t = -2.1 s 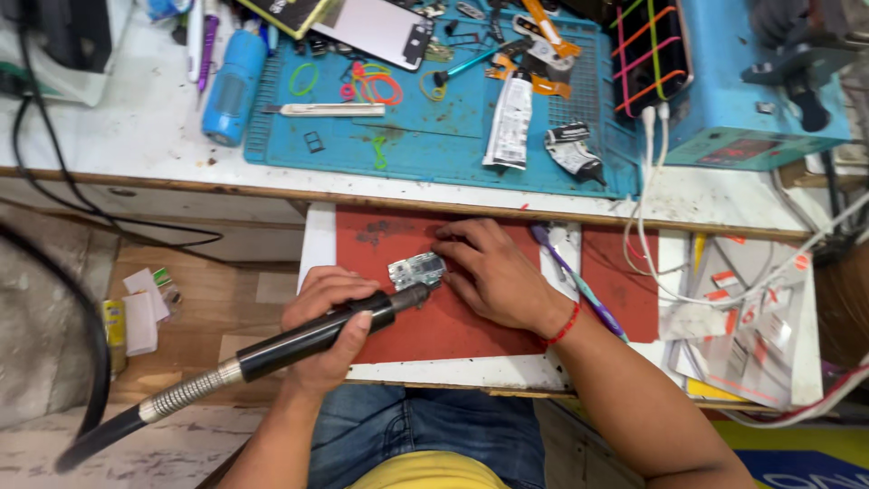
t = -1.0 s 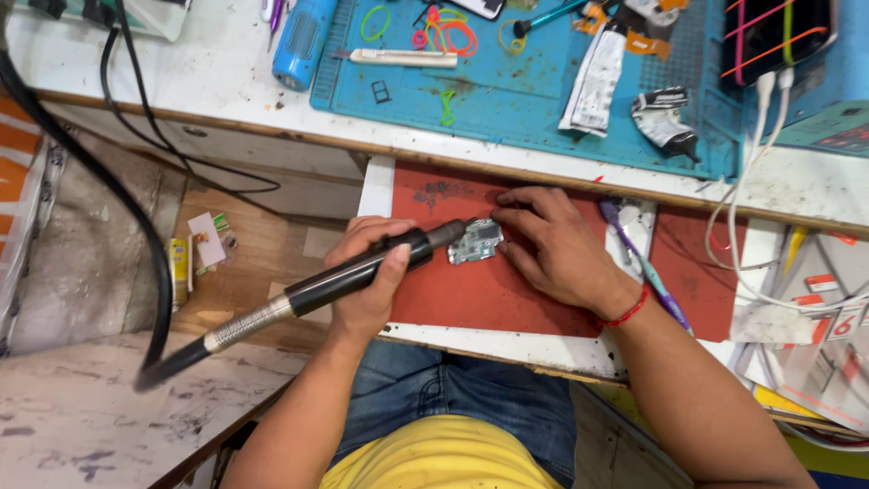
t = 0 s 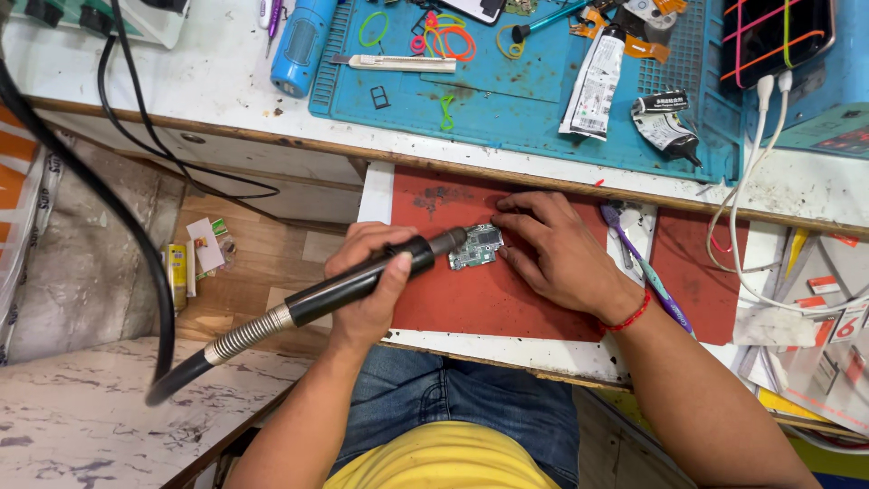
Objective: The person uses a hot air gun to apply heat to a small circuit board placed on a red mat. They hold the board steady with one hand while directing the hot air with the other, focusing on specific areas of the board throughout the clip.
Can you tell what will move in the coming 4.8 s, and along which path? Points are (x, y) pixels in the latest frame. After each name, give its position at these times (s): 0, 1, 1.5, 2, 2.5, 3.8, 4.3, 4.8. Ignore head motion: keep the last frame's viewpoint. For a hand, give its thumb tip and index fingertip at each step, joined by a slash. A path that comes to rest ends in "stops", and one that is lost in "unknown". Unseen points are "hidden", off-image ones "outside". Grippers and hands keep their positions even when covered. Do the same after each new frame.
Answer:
black hot air gun: (353, 283) (360, 288) (359, 289) (364, 294) (365, 294) (373, 299) (363, 296) (364, 296)
left hand: (426, 259)/(424, 236) (427, 258)/(425, 236) (423, 255)/(421, 233) (427, 266)/(425, 244) (425, 273)/(423, 251) stops

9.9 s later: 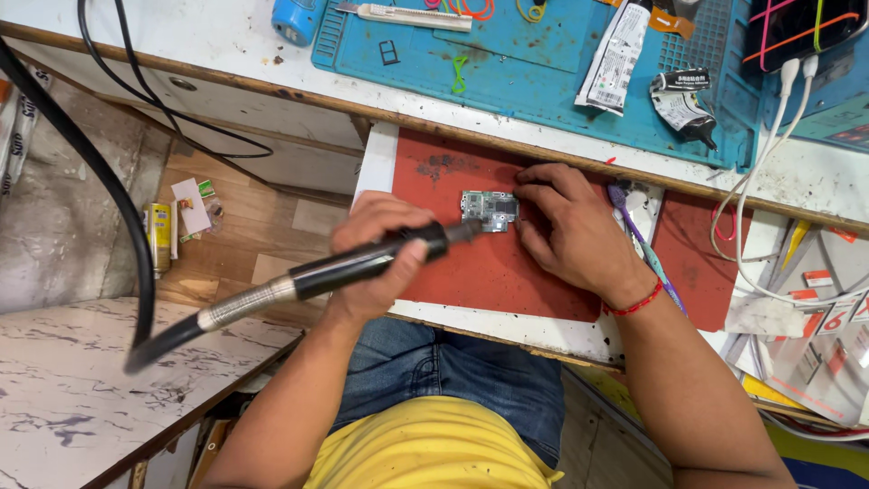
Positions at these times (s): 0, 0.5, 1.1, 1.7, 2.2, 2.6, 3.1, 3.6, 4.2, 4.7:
left hand: (433, 250)/(428, 224) (435, 242)/(429, 217) (430, 234)/(428, 211) (432, 228)/(430, 209) (434, 232)/(431, 210) (428, 235)/(424, 212) (426, 236)/(422, 213) (431, 240)/(425, 217) (419, 236)/(414, 215) (438, 239)/(432, 218)
right hand: (523, 224)/(516, 191) (520, 224)/(512, 191) (517, 244)/(509, 195) (509, 244)/(507, 194) (513, 245)/(506, 194) (514, 243)/(507, 195) (518, 247)/(506, 196) (518, 236)/(511, 200) (522, 231)/(517, 196) (517, 244)/(508, 191)

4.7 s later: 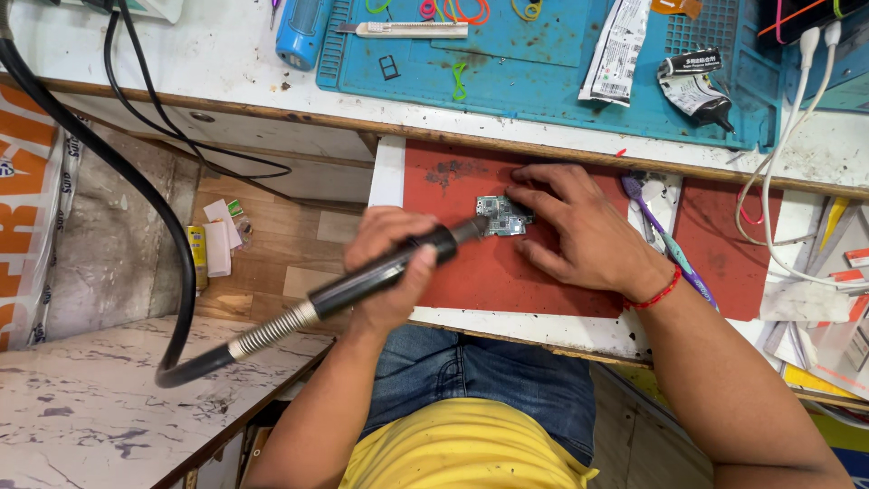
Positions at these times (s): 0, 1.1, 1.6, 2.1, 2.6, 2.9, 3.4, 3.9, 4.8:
small circuit board: (505, 216) (502, 221) (500, 217) (499, 219) stops

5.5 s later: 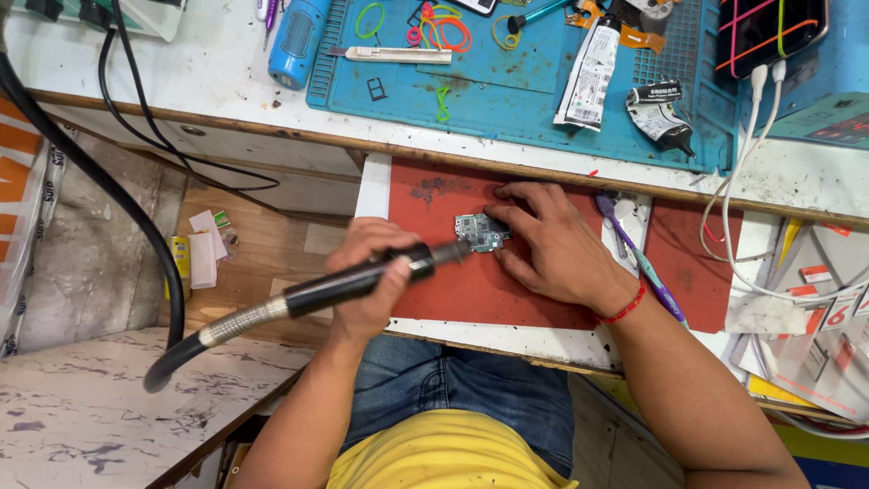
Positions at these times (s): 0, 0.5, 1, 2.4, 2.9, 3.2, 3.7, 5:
black hot air gun: (353, 283) (360, 281) (362, 281) (357, 275) (373, 284) (375, 287) (362, 287) (346, 280)
left hand: (413, 261)/(412, 245) (416, 258)/(416, 240) (420, 260)/(420, 242) (419, 257)/(417, 236) (434, 271)/(428, 249) (432, 270)/(429, 247) (418, 259)/(414, 241) (407, 259)/(404, 241)
right hand: (504, 254)/(491, 207) (505, 253)/(492, 208) (506, 254)/(493, 209) (509, 251)/(496, 205) (517, 242)/(496, 206) (517, 243)/(497, 206) (516, 247)/(498, 205) (509, 251)/(497, 206)

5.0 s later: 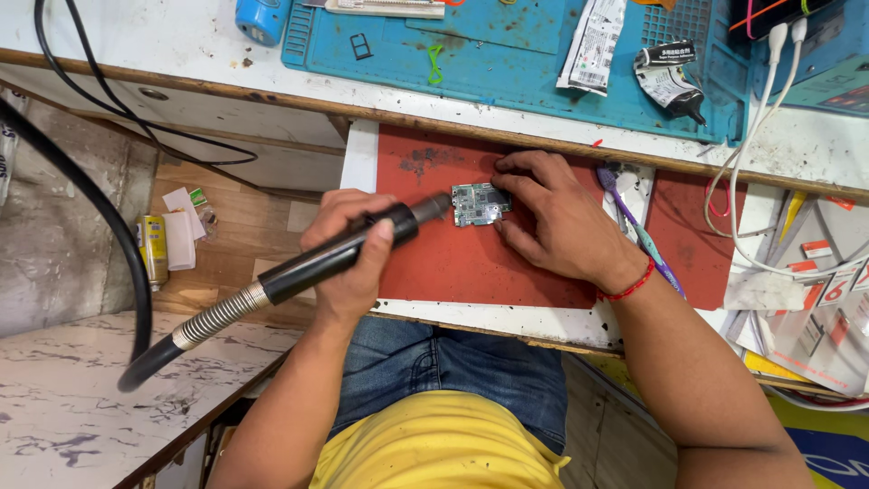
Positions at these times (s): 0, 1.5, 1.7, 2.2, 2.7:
black hot air gun: (334, 255) (358, 267) (357, 261) (362, 263) (352, 262)
small circuit board: (481, 204) (477, 208) (477, 212) (473, 219) (471, 222)
left hand: (400, 233)/(396, 214) (419, 244)/(413, 217) (423, 245)/(420, 217) (424, 242)/(419, 217) (413, 237)/(406, 213)

